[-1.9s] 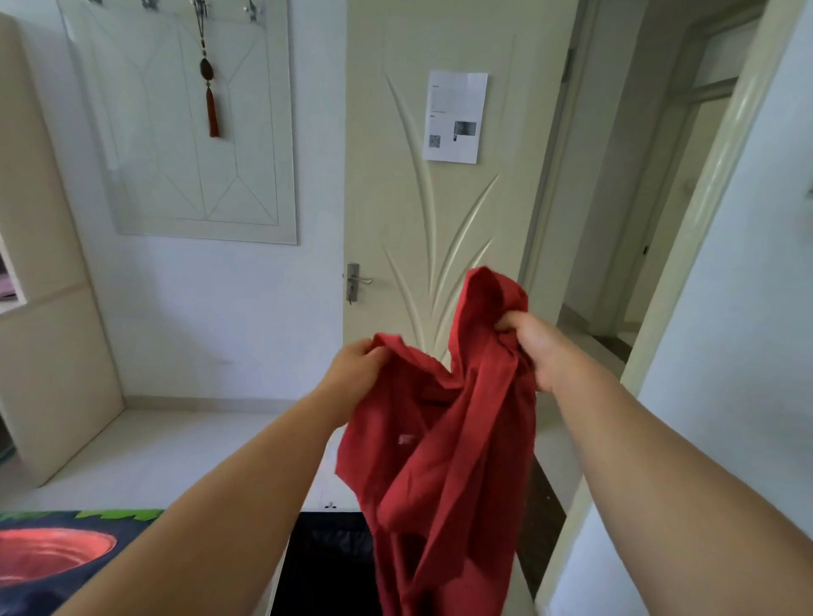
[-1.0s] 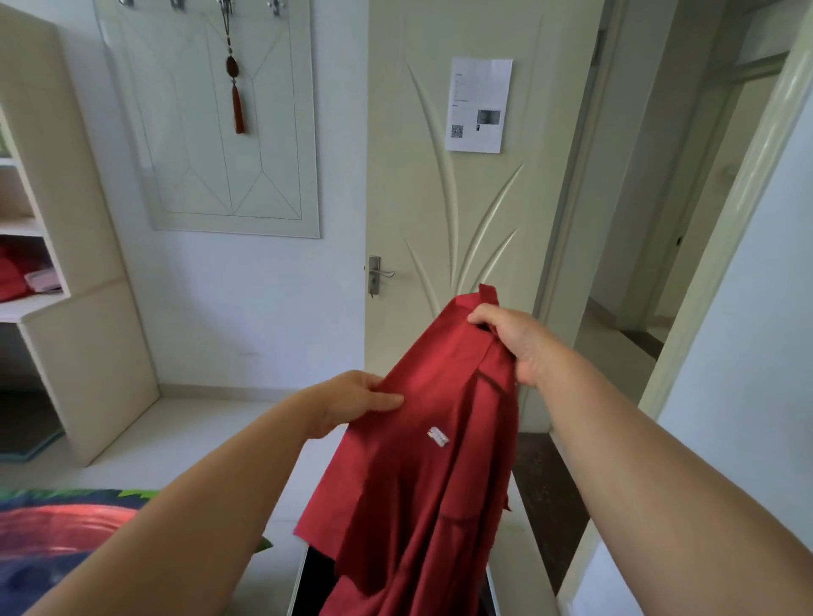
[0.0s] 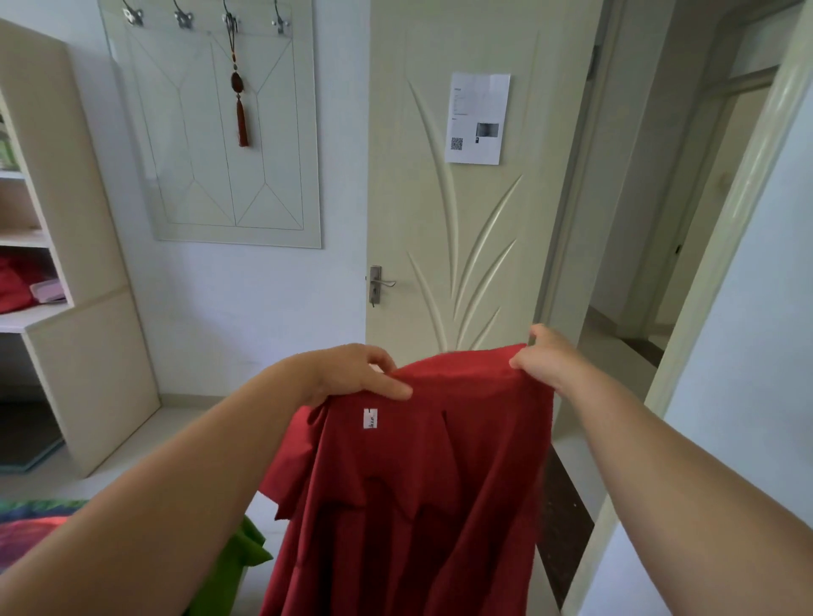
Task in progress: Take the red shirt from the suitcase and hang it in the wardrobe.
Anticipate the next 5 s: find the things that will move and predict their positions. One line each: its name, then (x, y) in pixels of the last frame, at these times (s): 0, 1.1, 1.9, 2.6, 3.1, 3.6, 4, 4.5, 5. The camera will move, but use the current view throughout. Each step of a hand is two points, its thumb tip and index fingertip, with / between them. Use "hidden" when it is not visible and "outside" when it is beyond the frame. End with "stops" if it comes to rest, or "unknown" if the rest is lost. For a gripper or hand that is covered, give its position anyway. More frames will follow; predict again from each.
red shirt: (417, 483) (610, 571) hidden hidden hidden hidden hidden hidden hidden
left hand: (407, 393)/(397, 388) (619, 392)/(624, 402) unknown
right hand: (519, 364)/(525, 337) (685, 425)/(699, 432) unknown

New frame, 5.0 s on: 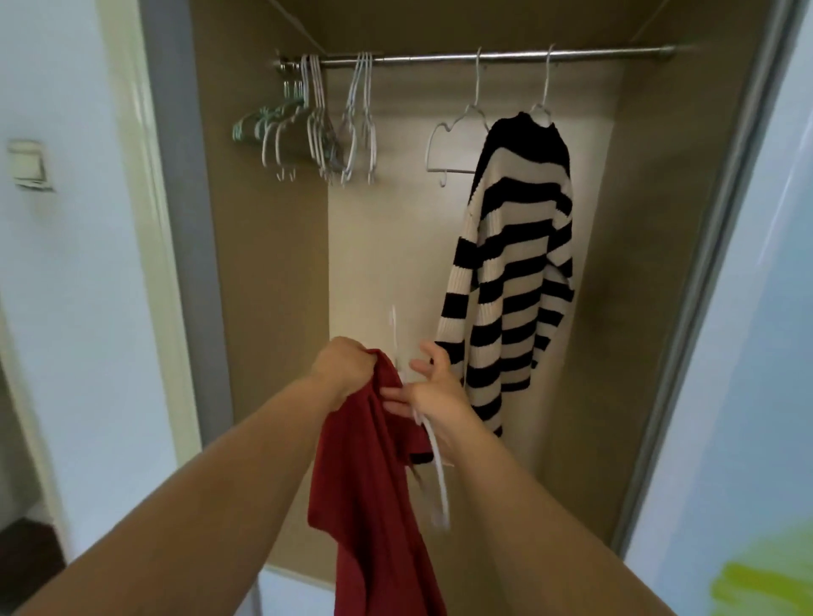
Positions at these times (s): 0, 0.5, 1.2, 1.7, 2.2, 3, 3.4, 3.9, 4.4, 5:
red shirt: (368, 489) (272, 515) (163, 563) (219, 531) (288, 541) (249, 517) (130, 479) (41, 480) (55, 473) (97, 464)
white hanger: (422, 432) (315, 459) (291, 422) (169, 456) (381, 441) (301, 433) (260, 348) (125, 307) (43, 332) (72, 291)
left hand: (371, 354)/(372, 365) (302, 374)/(307, 378) (195, 429)/(203, 429) (259, 389)/(270, 384) (228, 411)/(218, 420) (273, 347)/(265, 346) (249, 263)/(236, 263) (103, 201)/(113, 203) (40, 221)/(58, 236) outside
right hand: (399, 400)/(415, 347) (311, 385)/(339, 414) (349, 356)/(346, 381) (273, 377)/(281, 418) (339, 373)/(372, 394) (340, 400)/(363, 376) (344, 394)/(355, 413) (274, 436)/(265, 436) (287, 399)/(273, 402) (304, 304)/(312, 320)

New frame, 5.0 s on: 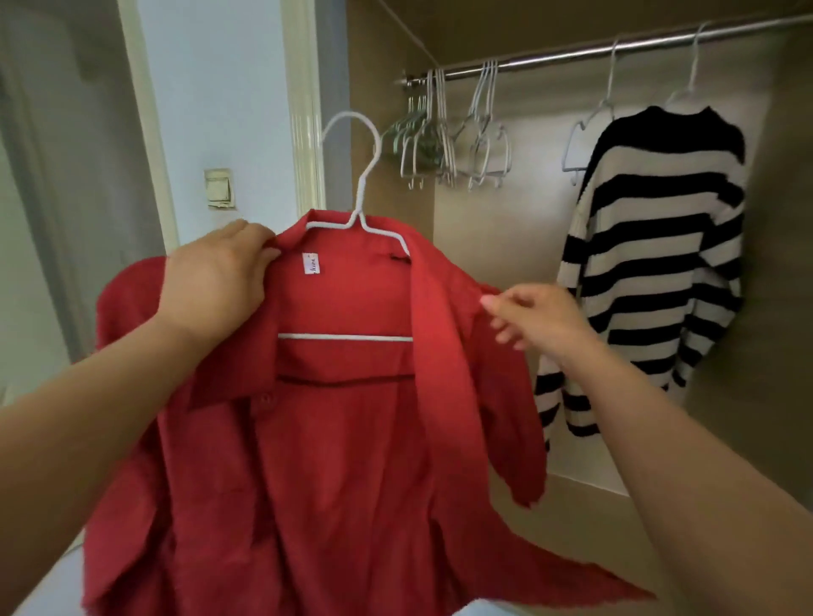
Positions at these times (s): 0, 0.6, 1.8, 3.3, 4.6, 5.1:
red shirt: (330, 425) (390, 422) (415, 451) (494, 402) (561, 231) (548, 191)
white hanger: (353, 286) (381, 316) (405, 333) (479, 309) (554, 144) (542, 117)
left hand: (268, 245)/(261, 245) (322, 283)/(330, 288) (369, 279)/(376, 284) (442, 265)/(448, 269) (526, 149)/(530, 139) (519, 146)/(520, 140)
right hand: (480, 299)/(486, 314) (432, 277)/(450, 295) (492, 313)/(489, 327) (578, 331)/(564, 336) (558, 148)/(542, 147) (547, 108)/(542, 107)

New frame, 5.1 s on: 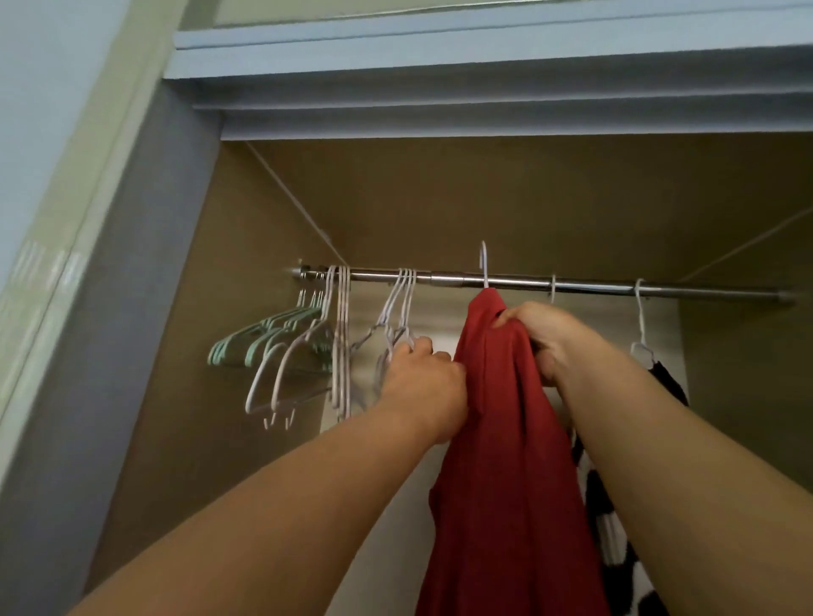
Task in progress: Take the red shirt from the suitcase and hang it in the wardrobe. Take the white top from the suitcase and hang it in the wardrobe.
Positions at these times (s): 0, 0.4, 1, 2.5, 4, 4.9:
red shirt: (508, 470) (467, 475) (456, 601) stops
white hanger: (490, 349) (456, 361) (460, 395) stops
left hand: (456, 386)/(454, 375) (440, 374)/(435, 372) (418, 410)/(406, 343) unknown
right hand: (495, 338)/(490, 336) (468, 363)/(460, 357) (428, 344)/(430, 317) unknown

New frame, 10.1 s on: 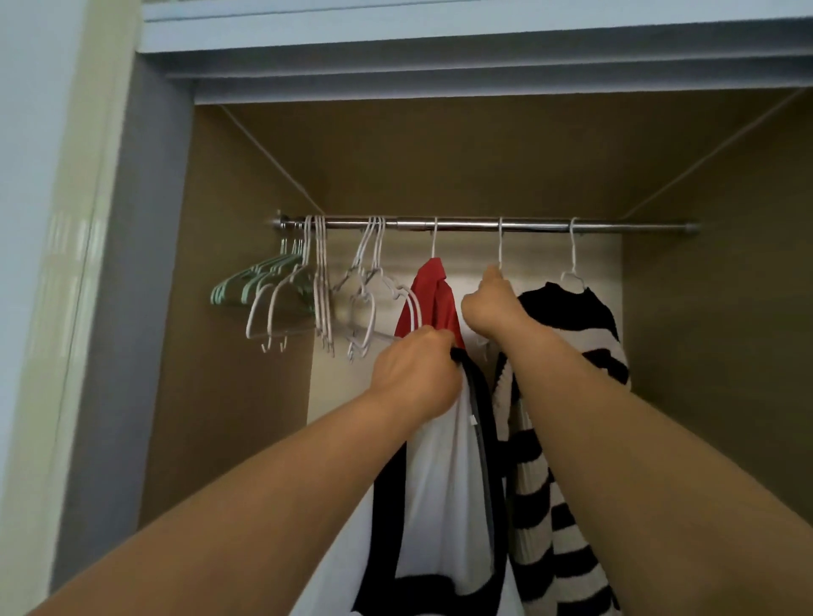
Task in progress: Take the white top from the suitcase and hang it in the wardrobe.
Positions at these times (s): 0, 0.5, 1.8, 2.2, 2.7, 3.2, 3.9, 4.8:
white top with black trim: (426, 508) (443, 485) hidden hidden hidden hidden hidden hidden
white hanger: (495, 298) (495, 291) outside outside outside outside outside outside
left hand: (445, 351)/(451, 351) (443, 359)/(445, 357) outside outside outside outside outside outside
right hand: (473, 302)/(493, 266) (497, 284)/(492, 281) outside outside outside outside outside outside

